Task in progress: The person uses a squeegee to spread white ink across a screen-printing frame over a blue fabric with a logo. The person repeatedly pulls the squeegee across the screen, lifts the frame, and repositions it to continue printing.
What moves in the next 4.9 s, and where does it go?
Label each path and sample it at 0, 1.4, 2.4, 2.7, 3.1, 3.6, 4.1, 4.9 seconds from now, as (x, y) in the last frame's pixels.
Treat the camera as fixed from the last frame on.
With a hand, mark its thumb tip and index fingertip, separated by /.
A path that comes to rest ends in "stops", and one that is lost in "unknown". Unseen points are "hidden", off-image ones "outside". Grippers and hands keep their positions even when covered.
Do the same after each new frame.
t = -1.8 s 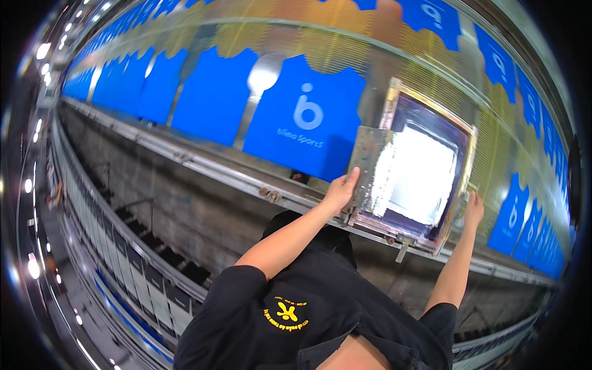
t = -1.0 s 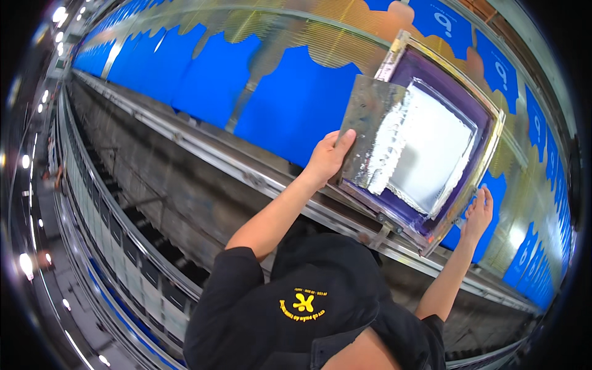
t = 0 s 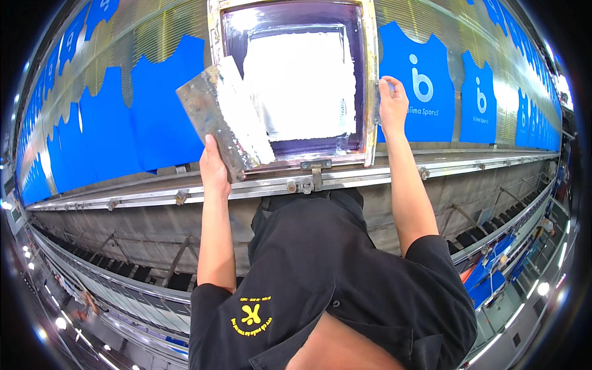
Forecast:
screen-printing frame: (296, 83) (307, 84) (307, 84) (309, 80) (311, 80) (204, 96) (155, 109) (155, 109)
squeegee: (225, 118) (308, 24) (320, 104) (312, 32) (319, 138) (234, 156) (180, 134) (175, 64)
left hand: (206, 135)/(222, 128) (289, 34)/(276, 29) (294, 114)/(301, 100) (291, 41)/(292, 33) (292, 148)/(306, 135) (216, 176)/(223, 152) (162, 151)/(166, 131) (164, 77)/(165, 70)
right hand: (381, 80)/(382, 78) (323, 33)/(332, 22) (380, 77)/(384, 76) (385, 80)/(384, 80) (388, 77)/(388, 76) (313, 70)/(314, 70) (253, 87)/(260, 86) (187, 65)/(194, 54)

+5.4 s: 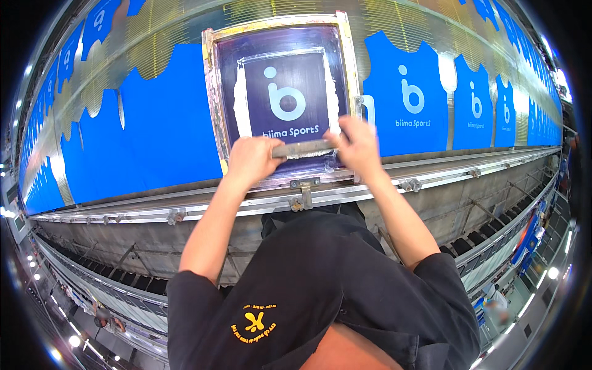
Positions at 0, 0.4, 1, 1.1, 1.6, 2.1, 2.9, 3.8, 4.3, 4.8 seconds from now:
screen-printing frame: (282, 100) (285, 101) (272, 112) (237, 116) (160, 134) (151, 135) (151, 135) (172, 126) (160, 130) (115, 150)
squeegee: (298, 149) (283, 54) (290, 168) (263, 169) (180, 178) (156, 105) (165, 97) (155, 87) (181, 188) (124, 194)
left hand: (278, 159)/(280, 148) (267, 66)/(268, 58) (269, 186)/(276, 164) (248, 188)/(254, 165) (168, 191)/(171, 174) (144, 116)/(147, 104) (156, 106)/(158, 99) (146, 100)/(148, 92) (171, 201)/(171, 186) (119, 205)/(118, 192)
right hand: (329, 137)/(335, 127) (364, 96)/(365, 94) (362, 82)/(363, 79) (336, 83)/(337, 80) (233, 109)/(242, 103) (229, 118)/(241, 111) (176, 97)/(176, 88) (237, 107)/(243, 106) (228, 101)/(236, 95) (147, 136)/(152, 131)

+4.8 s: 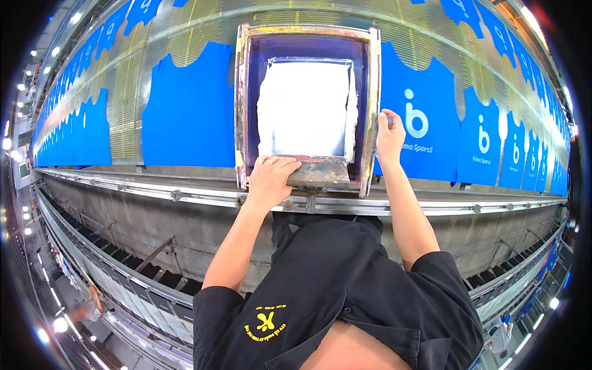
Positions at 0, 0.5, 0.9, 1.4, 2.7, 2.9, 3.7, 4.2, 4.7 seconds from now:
screen-printing frame: (308, 109) (295, 110) (295, 110) (295, 110) (307, 104) (269, 104) (208, 110) stops
squeegee: (308, 171) (303, 89) (307, 62) (300, 137) (303, 170) (263, 165) (196, 95) (201, 68) (202, 142)
left hand: (286, 184)/(297, 165) (280, 96)/(286, 88) (286, 69)/(288, 61) (280, 142)/(285, 134) (281, 184)/(292, 165) (242, 179)/(251, 157) (183, 105)/(187, 99) (192, 76)/(195, 68) (189, 147)/(196, 136)
right hand: (381, 116)/(382, 113) (364, 117)/(370, 115) (344, 72)/(361, 59) (319, 145)/(320, 137) (387, 101)/(388, 95) (342, 93)/(345, 88) (259, 108)/(271, 105) (203, 72)/(211, 59) (213, 147)/(213, 139)

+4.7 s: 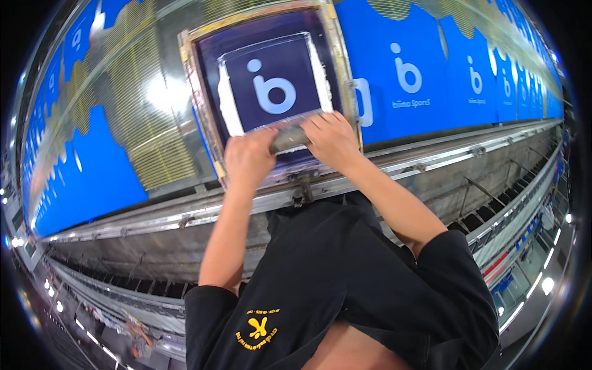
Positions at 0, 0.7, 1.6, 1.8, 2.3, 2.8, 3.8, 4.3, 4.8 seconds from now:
screen-printing frame: (273, 94) (276, 88) (226, 116) (176, 138) (132, 162) (125, 167) (125, 167) (142, 155) (135, 153)
squeegee: (290, 138) (268, 42) (253, 197) (199, 210) (143, 213) (108, 166) (130, 204) (108, 148) (136, 207)
left hand: (268, 148)/(277, 132) (254, 59)/(251, 50) (239, 205)/(240, 189) (188, 216)/(186, 202) (137, 223)/(136, 210) (104, 176)/(104, 169) (124, 206)/(124, 198) (105, 160)/(103, 152) (131, 212)/(129, 204)
right hand: (307, 141)/(307, 130) (360, 75)/(360, 74) (330, 76)/(332, 64) (242, 104)/(249, 89) (161, 148)/(167, 136) (156, 158)/(165, 147) (140, 205)/(131, 198) (165, 146)/(173, 139) (162, 140)/(170, 132)

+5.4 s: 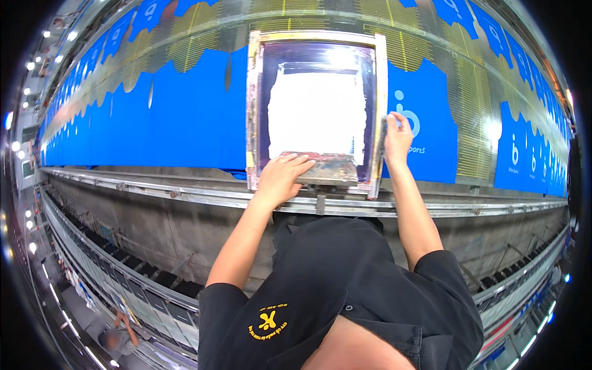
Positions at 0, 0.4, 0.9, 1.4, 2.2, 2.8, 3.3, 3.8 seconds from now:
screen-printing frame: (316, 111) (294, 110) (294, 110) (294, 110) (304, 110) (300, 107) (203, 113) (204, 115)
squeegee: (318, 168) (296, 144) (305, 70) (307, 78) (310, 68) (303, 167) (179, 135) (159, 129)
left hand: (297, 185)/(312, 161) (272, 153)/(287, 135) (287, 78)/(294, 69) (294, 89)/(297, 79) (295, 80)/(301, 69) (285, 185)/(297, 162) (179, 152)/(176, 146) (161, 140)/(159, 140)
right hand: (390, 116)/(390, 114) (363, 119)/(369, 116) (364, 123)/(371, 121) (321, 88)/(328, 81) (374, 118)/(376, 115) (379, 104)/(381, 100) (282, 106)/(286, 104) (259, 107)/(269, 104)

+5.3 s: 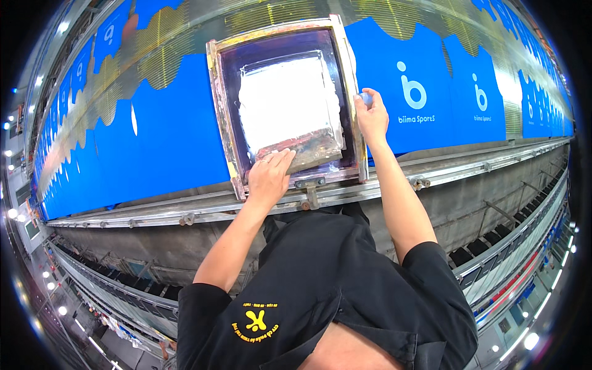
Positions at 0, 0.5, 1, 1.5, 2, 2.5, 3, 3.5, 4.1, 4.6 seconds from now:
screen-printing frame: (287, 109) (287, 108) (287, 108) (287, 108) (290, 108) (291, 104) (292, 105) (290, 102) (279, 104) (275, 105)
squeegee: (298, 153) (286, 55) (285, 60) (301, 161) (294, 85) (289, 95) (292, 91) (298, 132) (294, 160) (293, 147)
left hand: (284, 169)/(293, 149) (272, 68)/(277, 56) (275, 74)/(266, 69) (280, 174)/(287, 155) (273, 98)/(280, 86) (272, 113)/(278, 95) (270, 104)/(280, 93) (276, 154)/(284, 130) (275, 181)/(284, 154) (269, 164)/(280, 141)
right hand: (356, 97)/(364, 92) (359, 101)/(369, 94) (301, 65)/(310, 57) (318, 166)/(322, 151) (361, 95)/(365, 93) (365, 90)/(365, 91) (365, 89)/(367, 87) (363, 86)/(365, 81) (361, 84)/(361, 81) (352, 96)/(359, 92)

